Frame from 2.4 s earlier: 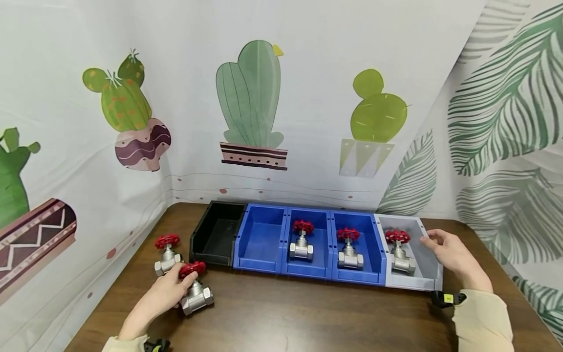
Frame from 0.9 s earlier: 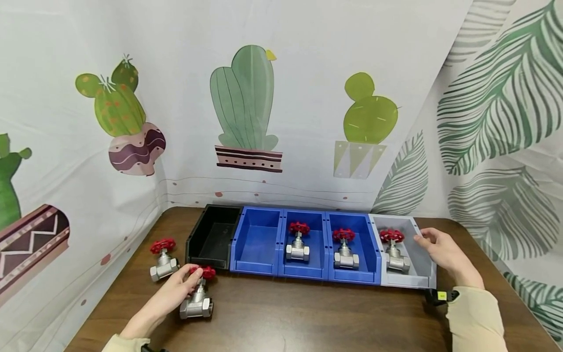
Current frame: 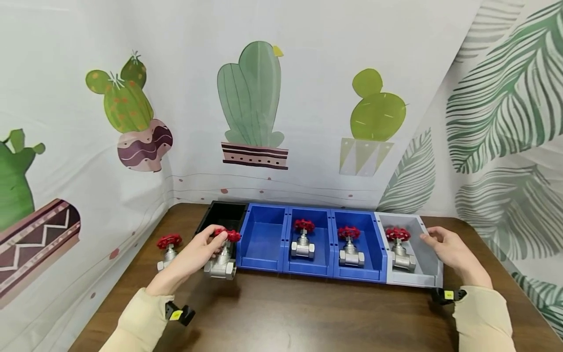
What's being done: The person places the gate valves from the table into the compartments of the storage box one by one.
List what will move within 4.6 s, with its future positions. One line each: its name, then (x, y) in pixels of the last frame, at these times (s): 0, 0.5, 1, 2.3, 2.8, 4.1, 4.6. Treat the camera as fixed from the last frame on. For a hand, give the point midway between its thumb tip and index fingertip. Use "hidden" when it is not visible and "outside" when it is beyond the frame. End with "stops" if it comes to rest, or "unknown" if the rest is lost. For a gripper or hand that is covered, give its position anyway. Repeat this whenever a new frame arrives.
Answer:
steel gate valve with red handwheel: (223, 257) (242, 236) (259, 230) (269, 237) stops
left hand: (229, 233) (248, 218) (263, 212) (273, 217) (271, 217) (275, 220) (251, 221)

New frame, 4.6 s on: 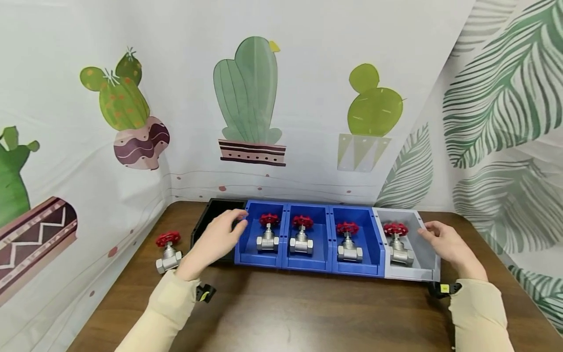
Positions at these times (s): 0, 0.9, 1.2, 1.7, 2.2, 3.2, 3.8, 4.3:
steel gate valve with red handwheel: (169, 253) (170, 253) (170, 253) (171, 253) (170, 252) (170, 244) (184, 232) (207, 231)
left hand: (249, 218) (166, 234) (166, 238) (171, 238) (172, 238) (174, 230) (189, 217) (213, 217)

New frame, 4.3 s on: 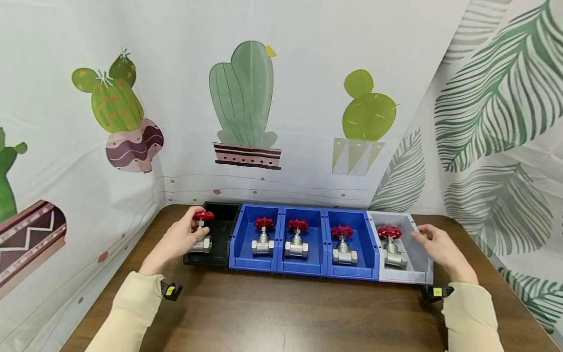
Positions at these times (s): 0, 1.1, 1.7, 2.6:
steel gate valve with red handwheel: (201, 235) (220, 235) stops
left hand: (207, 220) (228, 223) stops

